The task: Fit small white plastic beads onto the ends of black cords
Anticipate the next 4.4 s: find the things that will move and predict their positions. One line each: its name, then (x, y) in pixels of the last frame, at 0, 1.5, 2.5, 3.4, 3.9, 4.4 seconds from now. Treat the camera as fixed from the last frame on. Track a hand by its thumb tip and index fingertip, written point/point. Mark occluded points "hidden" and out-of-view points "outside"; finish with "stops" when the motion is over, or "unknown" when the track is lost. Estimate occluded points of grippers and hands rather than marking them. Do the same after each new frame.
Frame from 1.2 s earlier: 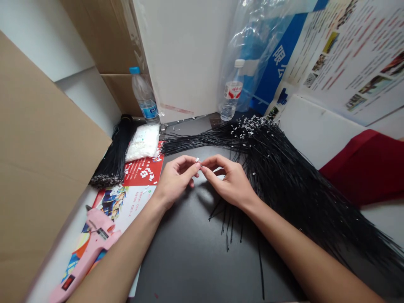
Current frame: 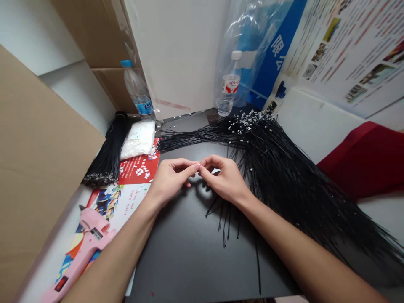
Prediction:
left hand: (204, 165)/(202, 167) (193, 170)/(196, 175) (196, 168)/(195, 174) (198, 169)/(197, 176) (200, 164)/(195, 178) (200, 168)/(199, 176)

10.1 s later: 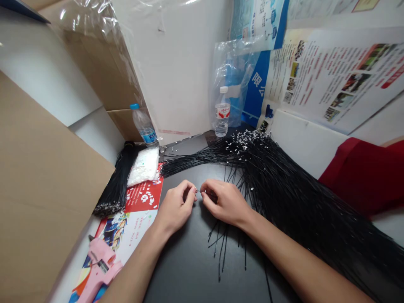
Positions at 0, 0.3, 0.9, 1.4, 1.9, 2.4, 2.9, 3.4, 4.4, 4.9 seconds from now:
left hand: (196, 189)/(196, 196) (197, 191)/(196, 195) (198, 190)/(197, 197) (198, 193)/(198, 202) (200, 191)/(197, 202) (197, 192)/(194, 200) (198, 194)/(191, 201) (199, 195)/(190, 202) (198, 194)/(194, 202) (199, 193)/(194, 203)
right hand: (204, 195)/(203, 196) (203, 194)/(203, 196) (202, 195)/(203, 197) (202, 195)/(203, 199) (202, 196)/(204, 204) (200, 198)/(199, 207) (196, 202)/(199, 208) (195, 203)/(199, 208) (199, 201)/(200, 207) (202, 199)/(203, 205)

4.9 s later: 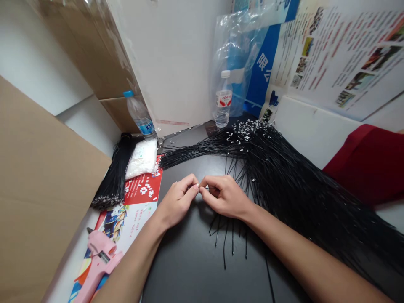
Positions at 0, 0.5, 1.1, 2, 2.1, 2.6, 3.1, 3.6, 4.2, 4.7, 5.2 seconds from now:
black cord: (199, 187) (200, 186) (199, 185) (199, 184) (199, 184) (201, 196) (293, 153) hidden hidden hidden hidden
black cord: hidden hidden hidden hidden hidden hidden hidden hidden (179, 141) (185, 125) (171, 116)
left hand: (199, 185)/(195, 195) (198, 186)/(196, 194) (195, 185)/(193, 192) (198, 181)/(195, 185) (199, 180)/(197, 185) (181, 163)/(183, 171) (190, 178)/(192, 176) (188, 183)/(189, 188) (173, 174)/(175, 177) (149, 196)/(154, 196) (155, 185)/(159, 191)
right hand: (202, 191)/(204, 197) (202, 187)/(202, 191) (204, 187)/(203, 189) (200, 188)/(202, 191) (200, 189)/(200, 191) (216, 218)/(222, 233) (265, 134)/(274, 138) (178, 146)/(180, 145) (181, 142)/(180, 145) (188, 127)/(186, 126) (174, 117)/(172, 119)

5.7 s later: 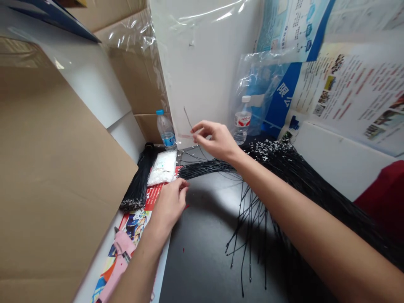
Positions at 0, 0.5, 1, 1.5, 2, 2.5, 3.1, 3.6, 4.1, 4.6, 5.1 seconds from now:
black cord: (198, 142) (206, 165) (215, 188) (215, 192) (216, 194) (218, 197) (218, 198) (219, 200) stops
small white bead: hidden (201, 187) (206, 190) (209, 192) (213, 195) (214, 196) (216, 198) stops
left hand: (185, 187)/(190, 188) (203, 189)/(202, 186) (211, 192)/(209, 189) (213, 193)/(211, 192) (215, 196)/(214, 196) (218, 198)/(216, 197) (221, 201)/(217, 198) (222, 201)/(215, 201) (222, 202)/(215, 198) stops

